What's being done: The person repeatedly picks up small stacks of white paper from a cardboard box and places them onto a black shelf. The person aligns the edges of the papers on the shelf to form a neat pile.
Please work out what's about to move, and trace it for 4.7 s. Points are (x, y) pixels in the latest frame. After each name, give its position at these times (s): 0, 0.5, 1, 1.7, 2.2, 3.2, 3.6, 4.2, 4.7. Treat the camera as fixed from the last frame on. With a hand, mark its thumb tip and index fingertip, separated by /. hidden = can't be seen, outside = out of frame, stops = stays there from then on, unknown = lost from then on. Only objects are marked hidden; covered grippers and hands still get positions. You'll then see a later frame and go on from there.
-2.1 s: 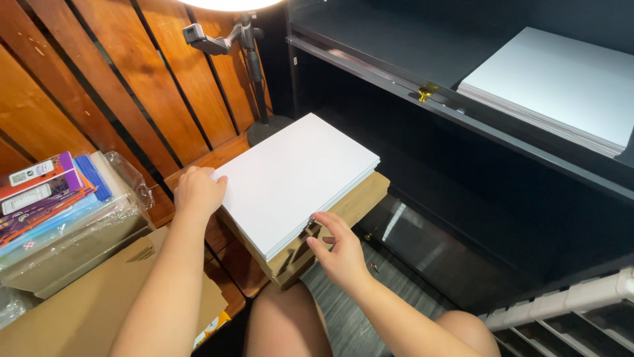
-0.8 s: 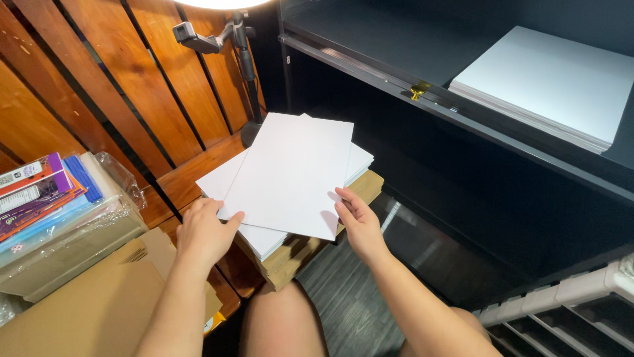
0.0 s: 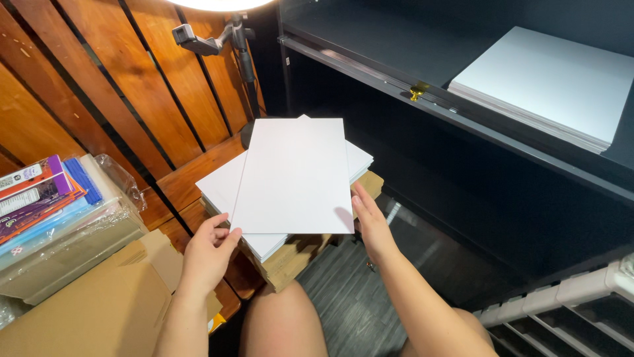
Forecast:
white paper sheet: (295, 172) (294, 171) (295, 171) (293, 170) (290, 145) (537, 76) (563, 85) (576, 84) (588, 77)
left hand: (237, 231)/(223, 217) (234, 225)/(223, 212) (241, 227)/(230, 211) (232, 224)/(227, 206) (220, 224)/(212, 195) (428, 96)/(418, 84) (450, 99)/(439, 87) (443, 106)/(444, 85) (452, 96)/(455, 83)
right hand: (352, 193)/(354, 179) (338, 222)/(357, 194) (345, 221)/(353, 196) (345, 223)/(345, 197) (356, 205)/(354, 170) (574, 149)/(583, 126) (588, 161)/(604, 143) (598, 169)/(621, 150) (606, 156)/(616, 148)

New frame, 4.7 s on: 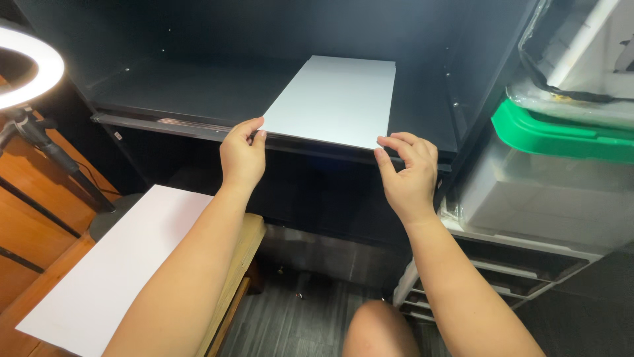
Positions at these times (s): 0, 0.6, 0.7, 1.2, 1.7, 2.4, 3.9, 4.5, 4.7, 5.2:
left hand: (263, 132)/(263, 121) (272, 121)/(273, 112) (274, 120)/(274, 112) (272, 119)/(273, 111) (272, 119)/(272, 113) (274, 132)/(272, 113) (236, 212)/(226, 186) (134, 292)/(125, 281) stops
right hand: (377, 149)/(380, 141) (382, 131)/(383, 128) (381, 130)/(383, 127) (382, 131)/(384, 129) (382, 132)/(385, 130) (381, 133)/(385, 131) (337, 161)/(338, 159) (193, 286)/(187, 270) (176, 298)/(170, 269) (187, 305)/(173, 271)

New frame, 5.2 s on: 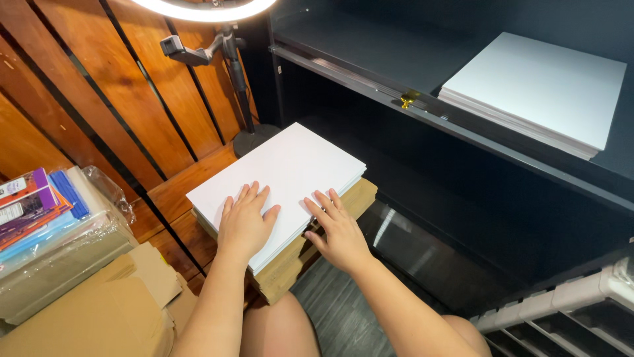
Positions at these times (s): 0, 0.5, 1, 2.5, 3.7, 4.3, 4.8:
left hand: (278, 206)/(267, 190) (284, 205)/(255, 179) (283, 207)/(258, 186) (284, 206)/(261, 185) (206, 197)/(192, 189) (208, 213)/(191, 205) (211, 235)/(194, 227)
right hand: (307, 235)/(304, 202) (305, 234)/(304, 203) (305, 234)/(304, 203) (306, 236)/(311, 199) (297, 240)/(314, 212) (306, 231)/(312, 207) (316, 225)/(329, 195)

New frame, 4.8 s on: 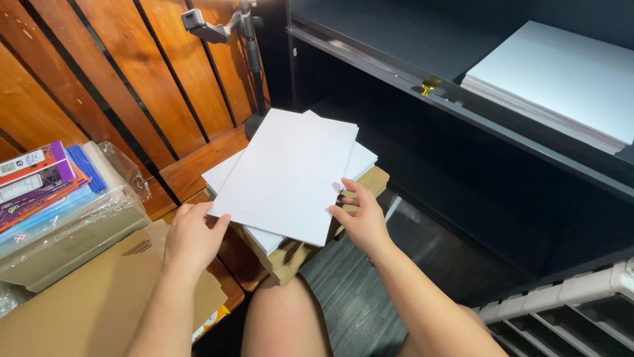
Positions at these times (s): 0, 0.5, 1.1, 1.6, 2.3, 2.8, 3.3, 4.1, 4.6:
white paper sheet: (289, 173) (293, 168) (296, 168) (297, 168) (293, 165) (320, 100) (473, 43) (567, 84) (577, 84)
left hand: (227, 217)/(210, 208) (238, 231)/(220, 221) (225, 227)/(228, 220) (229, 224)/(226, 214) (227, 221)/(223, 211) (239, 176)/(231, 156) (371, 97)/(365, 76) (463, 95)/(454, 83) (454, 96)/(443, 82)
right hand: (331, 211)/(344, 182) (338, 224)/(348, 193) (346, 224)/(346, 204) (348, 220)/(347, 204) (353, 210)/(351, 191) (399, 167)/(393, 140) (537, 134)/(550, 108) (613, 162)/(625, 148) (630, 172)/outside

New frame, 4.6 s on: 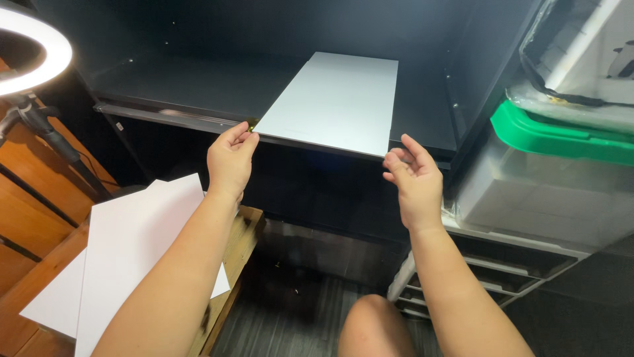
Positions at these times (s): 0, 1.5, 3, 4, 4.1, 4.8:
white paper sheet: (336, 102) (342, 85) (341, 84) (342, 85) (341, 85) (342, 91)
left hand: (256, 135)/(246, 125) (276, 113)/(269, 109) (278, 110)/(272, 106) (273, 111)/(271, 108) (273, 111)/(270, 107) (228, 206)/(226, 192)
right hand: (388, 156)/(404, 138) (385, 128)/(386, 122) (386, 126)/(385, 118) (387, 127)/(386, 120) (387, 127)/(386, 120) (407, 140)/(410, 133)

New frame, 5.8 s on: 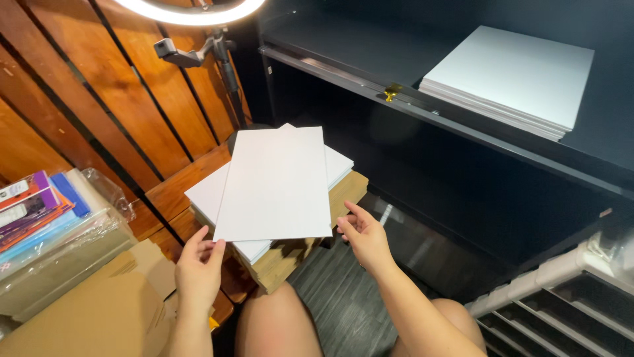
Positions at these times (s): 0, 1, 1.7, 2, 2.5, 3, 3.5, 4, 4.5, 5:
white paper sheet: (276, 181) (274, 181) (275, 181) (274, 181) (271, 166) (342, 89) (475, 74) (510, 86) (511, 83) (515, 82)
left hand: (221, 242)/(208, 228) (223, 240)/(214, 228) (224, 241)/(216, 230) (223, 240)/(214, 226) (215, 232)/(207, 214) (274, 154)/(260, 133) (399, 103)/(383, 88) (430, 103)/(414, 89) (426, 104)/(408, 91) (418, 103)/(416, 86)
right hand: (341, 219)/(347, 202) (320, 232)/(330, 210) (327, 227)/(328, 212) (325, 227)/(327, 209) (333, 211)/(330, 189) (412, 151)/(417, 127) (539, 141)/(546, 123) (567, 150)/(573, 138) (564, 157)/(592, 142) (562, 158)/(578, 144)

